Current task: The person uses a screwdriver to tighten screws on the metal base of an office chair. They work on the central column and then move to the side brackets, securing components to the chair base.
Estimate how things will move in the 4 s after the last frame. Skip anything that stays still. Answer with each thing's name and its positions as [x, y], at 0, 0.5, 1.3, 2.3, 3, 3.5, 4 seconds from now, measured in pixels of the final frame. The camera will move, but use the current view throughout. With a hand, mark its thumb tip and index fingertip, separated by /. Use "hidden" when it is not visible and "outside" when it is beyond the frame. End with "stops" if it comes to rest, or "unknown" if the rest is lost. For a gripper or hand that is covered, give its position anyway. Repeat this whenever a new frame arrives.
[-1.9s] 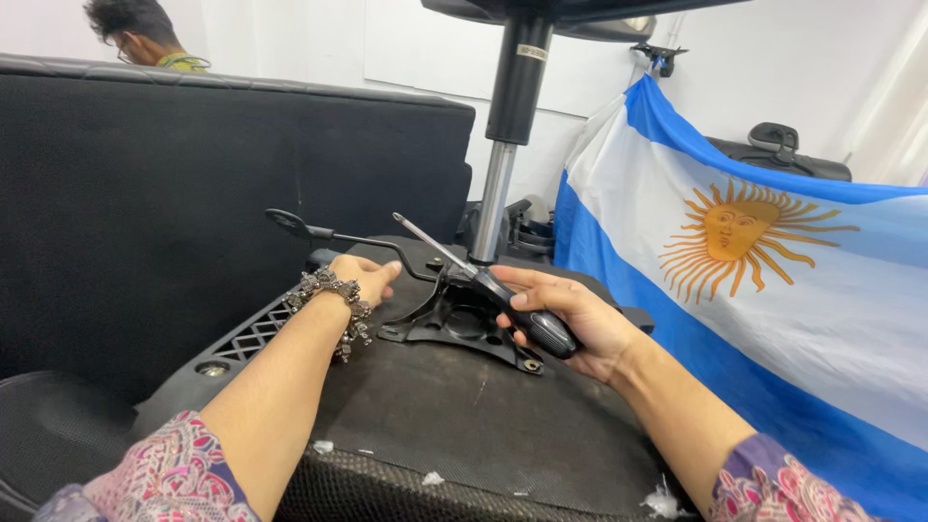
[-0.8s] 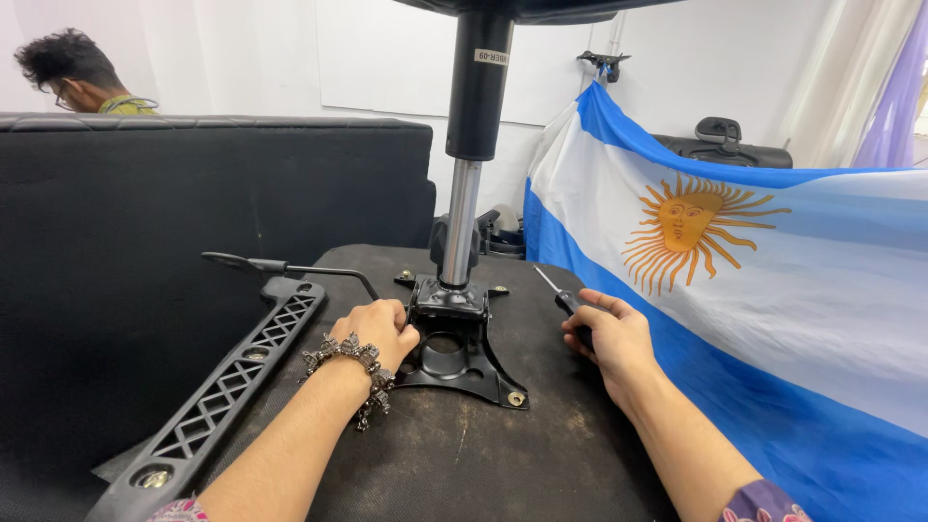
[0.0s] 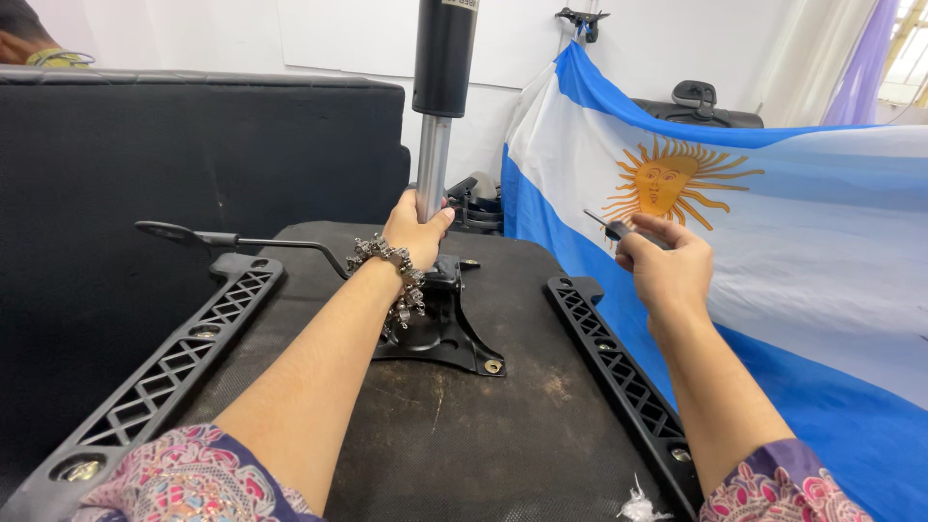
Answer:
black-handled screwdriver: [621, 233] [521, 185] [510, 193] [493, 183] stops
right hand: [627, 245]/[635, 221] [515, 150]/[551, 142] [506, 155]/[537, 148] [486, 146]/[483, 137] [480, 150]/[472, 147] [480, 162]/[469, 149] [484, 163]/[487, 158]

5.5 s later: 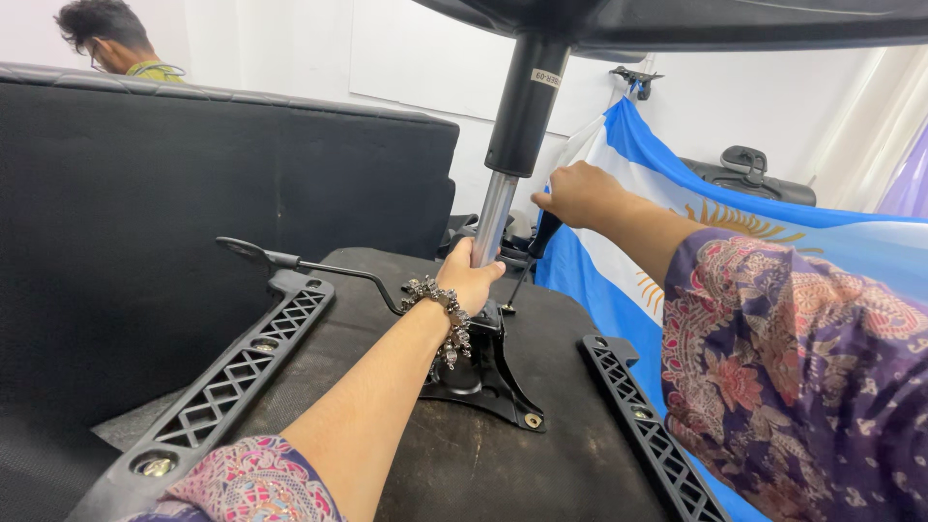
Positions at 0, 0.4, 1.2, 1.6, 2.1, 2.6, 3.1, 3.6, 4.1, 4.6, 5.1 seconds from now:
right hand: [539, 203]/[571, 206] [521, 195]/[545, 202] [519, 196]/[528, 191] [520, 213]/[556, 198] [535, 222]/[545, 193] [537, 218]/[532, 189] [541, 213]/[538, 197] [523, 201]/[548, 194] [519, 199]/[538, 198] [519, 213]/[539, 209] [533, 220]/[530, 201]

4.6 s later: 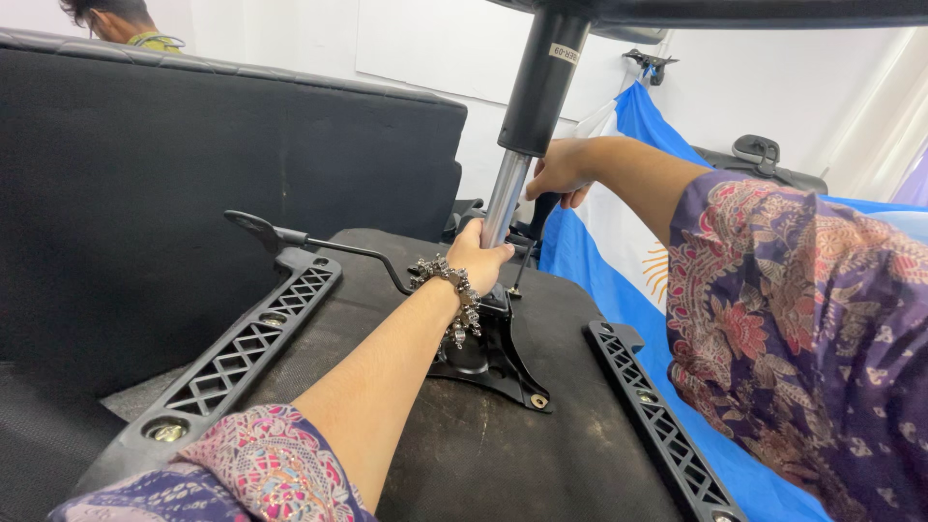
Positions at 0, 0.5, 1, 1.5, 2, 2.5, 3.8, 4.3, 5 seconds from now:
right hand: [528, 196]/[548, 193] [541, 204]/[538, 185] [532, 187]/[558, 193] [531, 184]/[579, 189] [545, 201]/[549, 176] [548, 199]/[543, 183] [542, 190]/[551, 191] [538, 184]/[584, 200] [550, 185]/[587, 200]

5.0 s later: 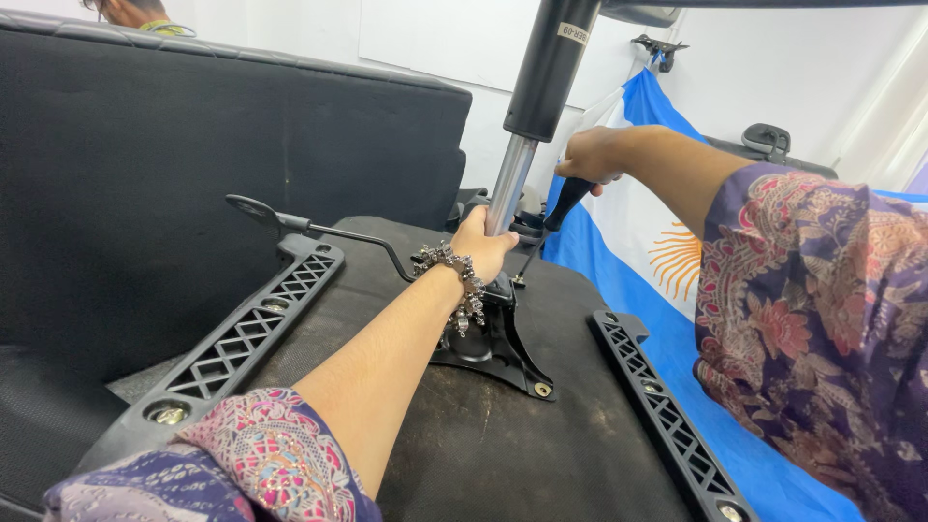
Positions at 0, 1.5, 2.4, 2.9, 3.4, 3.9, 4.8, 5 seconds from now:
right hand: [558, 174]/[595, 189] [556, 189]/[552, 181] [534, 171]/[578, 174] [551, 198]/[545, 172] [561, 194]/[561, 179] [561, 187]/[565, 182] [542, 175]/[593, 188] [549, 172]/[576, 184]

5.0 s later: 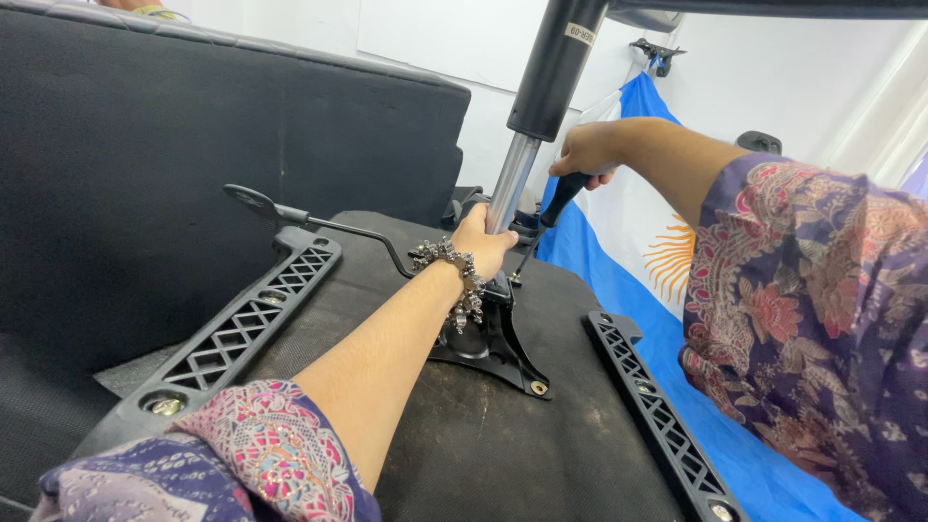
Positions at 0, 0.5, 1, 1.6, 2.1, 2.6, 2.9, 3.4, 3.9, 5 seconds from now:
right hand: [548, 171]/[574, 183] [544, 165]/[591, 187] [540, 187]/[576, 173] [551, 188]/[599, 196] [542, 193]/[568, 165] [537, 197]/[547, 163] [547, 183]/[567, 182] [552, 179]/[581, 195] [542, 168]/[590, 191] [541, 178]/[593, 182]

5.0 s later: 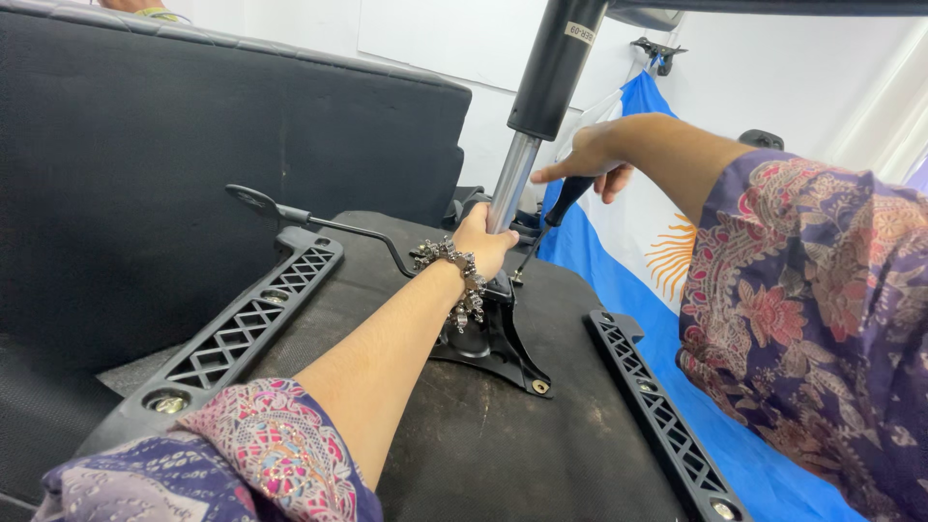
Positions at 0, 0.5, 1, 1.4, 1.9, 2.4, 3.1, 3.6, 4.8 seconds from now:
left hand: [516, 235]/[503, 217] [514, 235]/[501, 217] [523, 222]/[503, 222] [517, 191]/[508, 223] [514, 191]/[507, 220] [515, 192]/[506, 220] [493, 195]/[516, 214] [477, 180]/[509, 207] [513, 193]/[508, 212]
right hand: [545, 178]/[596, 182] [549, 196]/[544, 175] [550, 191]/[543, 182] [546, 167]/[575, 179] [533, 165]/[583, 179] [575, 195]/[556, 181] [533, 192]/[549, 158] [568, 199]/[562, 183] [564, 194]/[559, 176]

